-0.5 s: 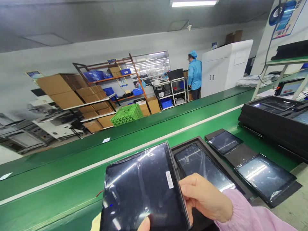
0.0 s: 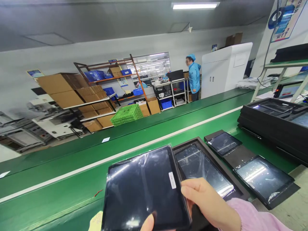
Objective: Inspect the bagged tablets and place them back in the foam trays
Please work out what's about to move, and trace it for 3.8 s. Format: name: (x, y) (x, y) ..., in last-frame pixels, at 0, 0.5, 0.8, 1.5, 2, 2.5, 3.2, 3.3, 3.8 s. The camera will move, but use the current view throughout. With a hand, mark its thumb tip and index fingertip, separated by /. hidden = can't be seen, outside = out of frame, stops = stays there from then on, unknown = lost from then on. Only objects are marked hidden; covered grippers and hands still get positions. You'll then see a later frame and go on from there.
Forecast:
black tablet: (143, 191) (161, 180) (165, 181) (166, 184) (167, 186) (166, 187) (165, 184) (166, 181) (162, 168)
right hand: (177, 192)/(184, 207) (183, 175)/(173, 175) (178, 163)/(178, 175) (178, 170)/(187, 174) (181, 182)/(193, 179) (178, 189)/(190, 191) (172, 176)/(178, 183) (175, 175)/(183, 178) (188, 173)/(182, 162)

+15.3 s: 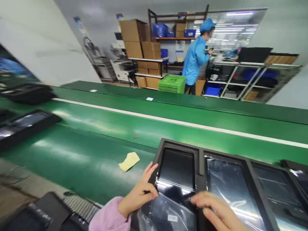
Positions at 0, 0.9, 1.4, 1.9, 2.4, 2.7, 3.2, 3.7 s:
clear plastic sheet with label: (168, 214) (178, 156) (174, 175) stops
clear plastic sheet with label: (231, 191) (231, 191) (231, 191) (231, 191) outside (238, 208) (232, 206) (231, 204)
left hand: (156, 192)/(158, 197) (164, 164)/(154, 146) (171, 166)/(165, 147) (213, 207)/(218, 193) (209, 206)/(211, 197) (208, 185)/(211, 165) (205, 186)/(213, 176) (203, 186)/(213, 177)
right hand: (204, 213)/(196, 206) (190, 159)/(189, 163) (234, 186)/(224, 179) (240, 168)/(238, 169) (296, 230)/(277, 222) outside/(254, 224) (257, 208)/(254, 209) (258, 189)/(255, 190)

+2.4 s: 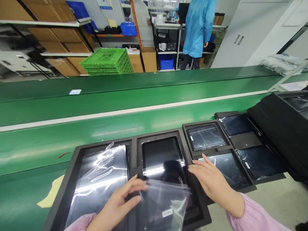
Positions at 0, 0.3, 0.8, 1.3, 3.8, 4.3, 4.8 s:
black tablet: (100, 186) (100, 186) (100, 186) (100, 186) hidden hidden (180, 162)
black tablet: (166, 176) (166, 176) (166, 176) (166, 176) hidden hidden (167, 200)
clear plastic sheet with label: (164, 205) (163, 183) (165, 180) (166, 177) hidden hidden hidden
left hand: (139, 197)/(143, 186) (140, 175)/(138, 154) (137, 177)/(148, 160) (135, 178)/(148, 161) unknown
right hand: (199, 178)/(188, 179) (191, 187)/(175, 189) (183, 170)/(182, 171) (183, 153)/(183, 154) unknown

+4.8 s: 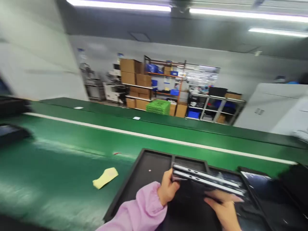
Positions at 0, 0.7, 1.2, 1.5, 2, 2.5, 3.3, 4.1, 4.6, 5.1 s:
black tablet: (207, 183) (205, 222) (202, 225) (205, 217) (207, 208) (198, 208) (199, 210) (199, 209) (205, 228) (191, 191)
black tablet: (208, 176) (205, 206) (204, 208) (206, 201) (209, 193) (207, 194) (208, 196) (208, 195) (208, 208) (211, 186)
left hand: (178, 185)/(183, 174) (188, 210)/(187, 193) (186, 207)/(187, 195) (189, 203)/(188, 191) (189, 196)/(191, 187) (188, 199)/(190, 189) (189, 200)/(191, 190) (189, 200)/(192, 190) (188, 207)/(192, 196) (184, 160)/(184, 163)
right hand: (205, 201)/(206, 198) (220, 228)/(214, 201) (217, 217)/(211, 203) (217, 217)/(212, 199) (233, 200)/(239, 190) (203, 192)/(200, 191) (209, 198)/(204, 195) (212, 198)/(206, 194) (255, 215)/(253, 198) (212, 209)/(206, 185)

